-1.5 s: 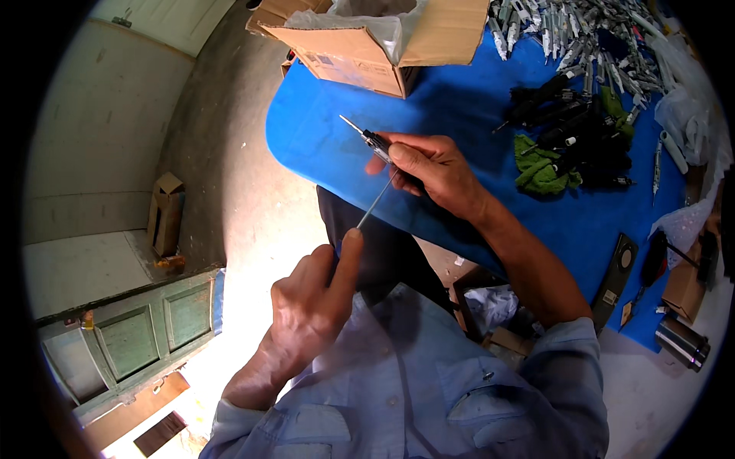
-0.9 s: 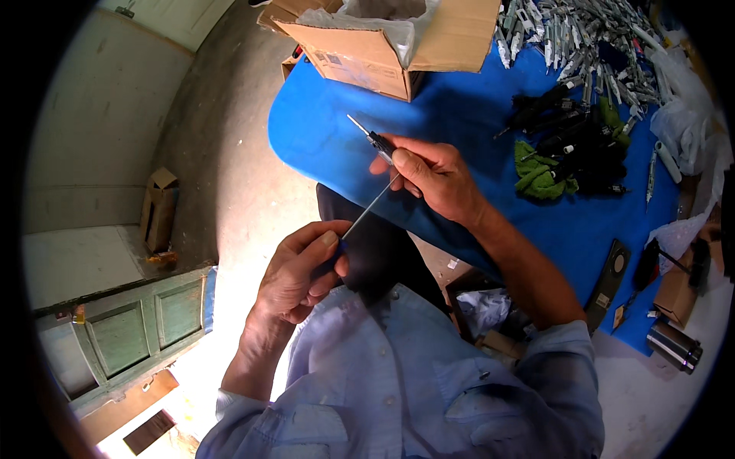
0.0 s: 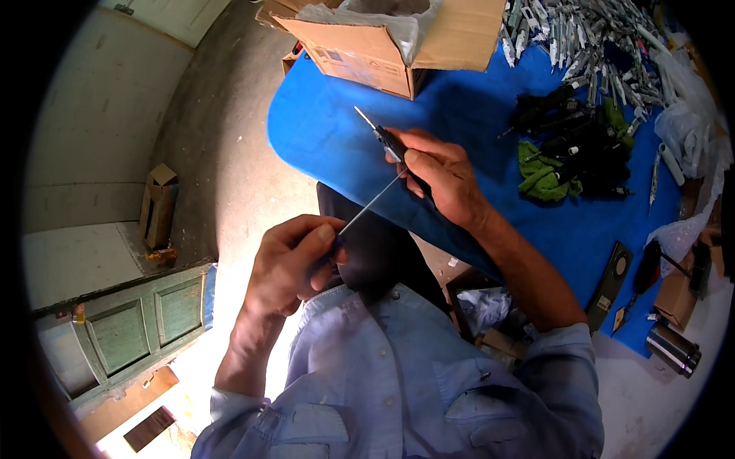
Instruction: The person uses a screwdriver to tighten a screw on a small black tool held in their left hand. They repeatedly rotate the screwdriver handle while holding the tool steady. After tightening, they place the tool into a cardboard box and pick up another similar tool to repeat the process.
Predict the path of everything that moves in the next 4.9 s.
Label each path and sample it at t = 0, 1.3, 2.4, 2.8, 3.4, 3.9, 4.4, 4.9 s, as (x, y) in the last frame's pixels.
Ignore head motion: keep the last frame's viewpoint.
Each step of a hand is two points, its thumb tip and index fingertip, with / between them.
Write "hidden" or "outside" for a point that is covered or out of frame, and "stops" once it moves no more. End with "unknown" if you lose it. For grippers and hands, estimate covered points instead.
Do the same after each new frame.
left hand: (330, 232)/(340, 227) (329, 239)/(332, 233) (335, 253)/(328, 231) (334, 255)/(335, 233) (331, 245)/(331, 235) (338, 253)/(331, 232) stops

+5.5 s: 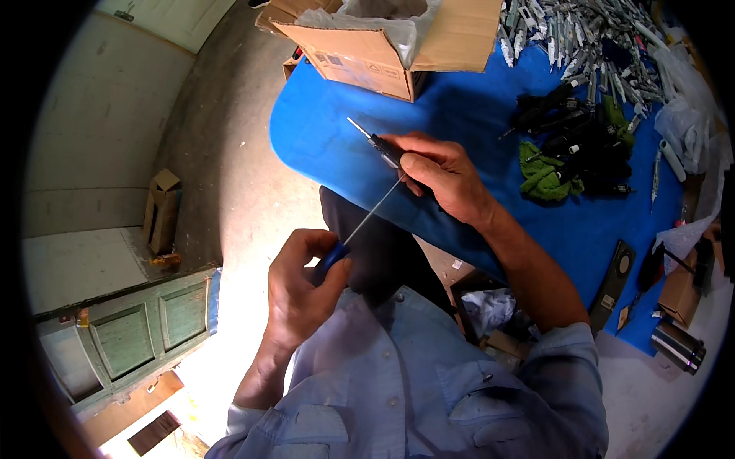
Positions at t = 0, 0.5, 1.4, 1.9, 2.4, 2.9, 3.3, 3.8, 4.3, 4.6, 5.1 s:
left hand: (343, 264)/(332, 238) (330, 240)/(345, 240) (327, 239)/(343, 238) (340, 259)/(332, 238) (340, 251)/(338, 236) (334, 249)/(338, 238) (338, 255)/(333, 236) (334, 250)/(339, 235) (334, 247)/(340, 234) (338, 252)/(339, 233) (342, 252)/(342, 235)

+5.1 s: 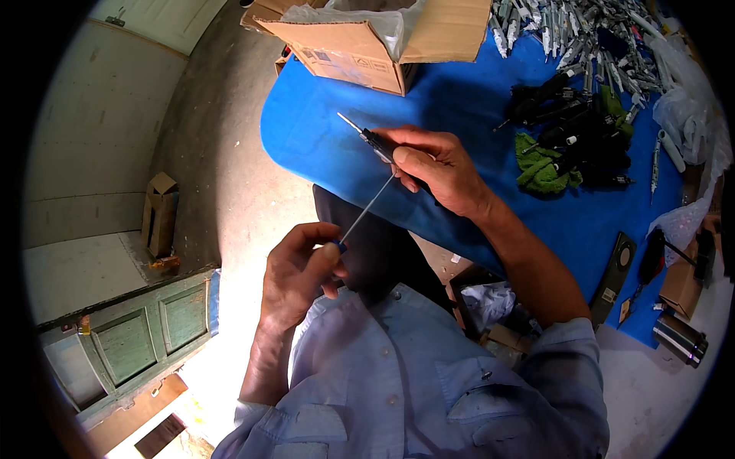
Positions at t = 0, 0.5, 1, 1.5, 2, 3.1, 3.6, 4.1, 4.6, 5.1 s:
blue-handled screwdriver: (347, 233) (347, 234) (348, 233) (348, 232) (349, 231) (349, 232) (349, 231) (350, 230) (336, 224) (376, 156)
left hand: (335, 251)/(336, 233) (327, 245)/(337, 233) (335, 252)/(337, 236) (337, 257)/(333, 235) (334, 247)/(336, 233) (330, 246)/(340, 236) (334, 248)/(340, 236) (337, 251)/(337, 235) (340, 250)/(337, 241) (399, 176)/(392, 165)

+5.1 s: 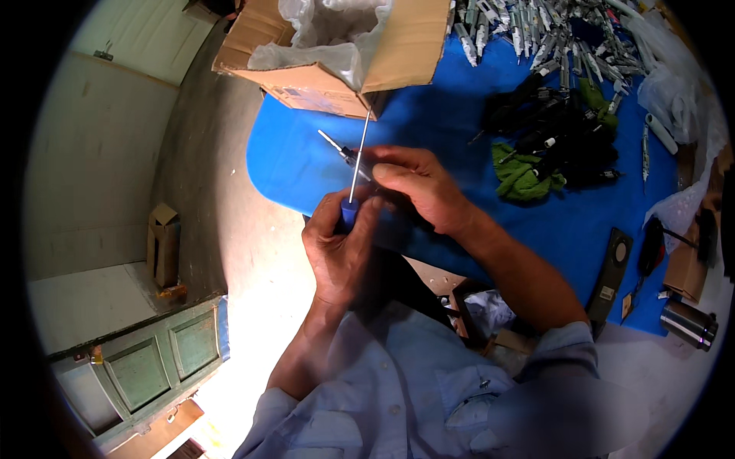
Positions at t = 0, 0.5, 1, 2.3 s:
blue-handled screwdriver: (354, 184) (336, 174) (325, 191) outside
black tool with metal tip: (370, 172) (359, 181) (376, 179) (381, 187)
left hand: (377, 201)/(370, 190) (361, 195)/(361, 202) (352, 210)/(350, 211) (278, 13)/(269, 25)
right hand: (376, 171)/(353, 158) (357, 181)/(339, 168) (373, 169)/(352, 166) (378, 170)/(353, 170)

